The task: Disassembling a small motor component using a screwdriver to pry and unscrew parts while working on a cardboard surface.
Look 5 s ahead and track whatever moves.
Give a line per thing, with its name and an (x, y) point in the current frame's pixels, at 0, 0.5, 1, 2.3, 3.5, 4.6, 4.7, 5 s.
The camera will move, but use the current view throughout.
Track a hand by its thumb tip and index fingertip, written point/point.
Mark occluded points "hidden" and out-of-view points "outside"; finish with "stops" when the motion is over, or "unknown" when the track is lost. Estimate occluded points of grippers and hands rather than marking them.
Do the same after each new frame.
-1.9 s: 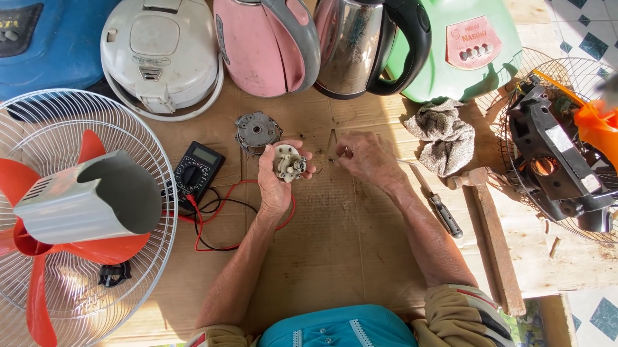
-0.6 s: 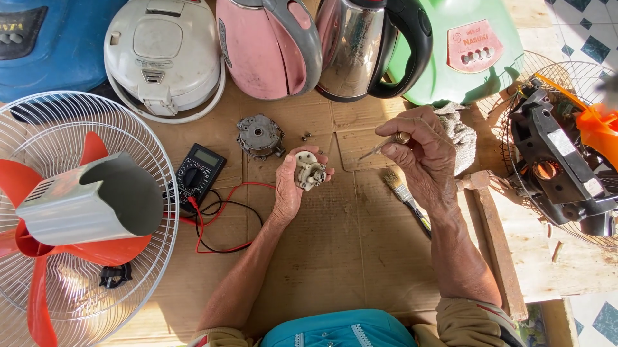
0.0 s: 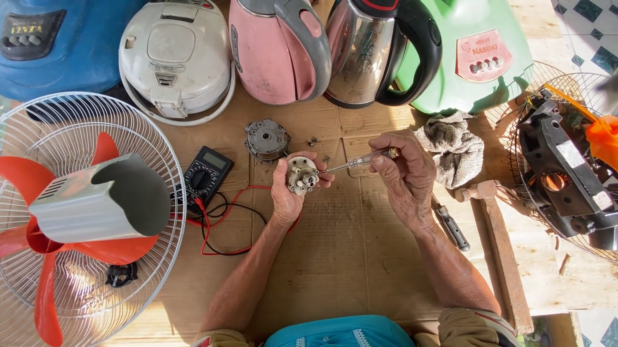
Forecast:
small clear-handled screwdriver: (362, 160) (359, 161) (355, 160) (352, 173) (350, 166) (356, 171) (363, 155) (329, 156)
right hand: (373, 150)/(374, 139) (368, 152)/(370, 142) (366, 152)/(369, 141) (360, 170)/(356, 157) (351, 168)/(360, 150) (365, 172)/(361, 166) (370, 157)/(367, 152) (321, 177)/(327, 164)

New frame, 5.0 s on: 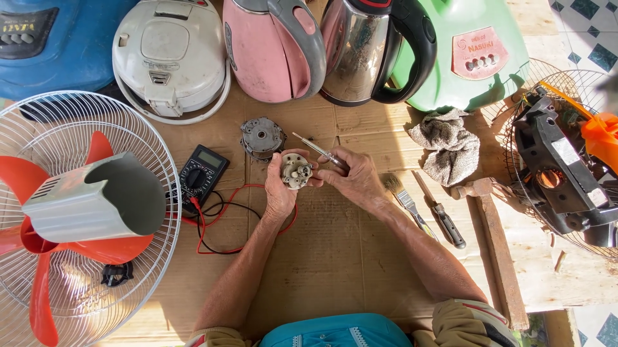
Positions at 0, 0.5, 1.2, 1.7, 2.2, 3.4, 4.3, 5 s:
small cream plastic motor component: (296, 171) (294, 170) (291, 169) (293, 169) (293, 169) (290, 162) (296, 157) (281, 156)
small clear-handled screwdriver: (323, 153) (337, 140) (349, 131) (344, 174) (342, 178) (338, 179) (352, 174) (354, 173)
left hand: (273, 153)/(304, 153) (270, 156)/(300, 151) (266, 158)/(294, 149) (268, 157)/(295, 148) (268, 157)/(296, 149) (266, 147)/(293, 143) (273, 139)/(296, 134) (246, 140)/(279, 129)
right hand: (317, 175)/(323, 162) (337, 149)/(342, 143) (358, 130)/(354, 146) (349, 177)/(348, 174) (346, 178)/(343, 177) (339, 181)/(336, 175) (351, 171)/(359, 168) (358, 179)/(355, 168)

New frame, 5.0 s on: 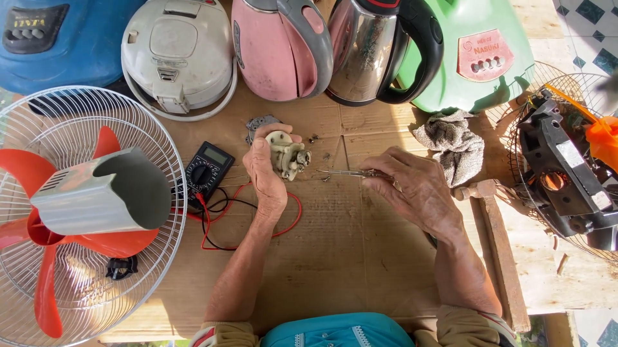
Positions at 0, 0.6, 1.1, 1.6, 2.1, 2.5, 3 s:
small cream plastic motor component: (289, 156) (298, 160) (299, 160) (306, 163) (306, 160) (309, 162) (312, 162)
small clear-handled screwdriver: (361, 173) (361, 182) (359, 182) (361, 184) (359, 187) stops
left hand: (255, 140)/(287, 129) (265, 143)/(300, 133) (267, 144)/(301, 136) (278, 144)/(309, 139) (279, 141)/(307, 138) (282, 143)/(306, 140) (283, 144)/(309, 149)
right hand: (366, 180)/(363, 169) (362, 188)/(362, 174) (362, 188)/(363, 175) (360, 186)/(363, 184) (360, 183)/(361, 166) (359, 187)/(362, 180) (365, 181)/(360, 180)

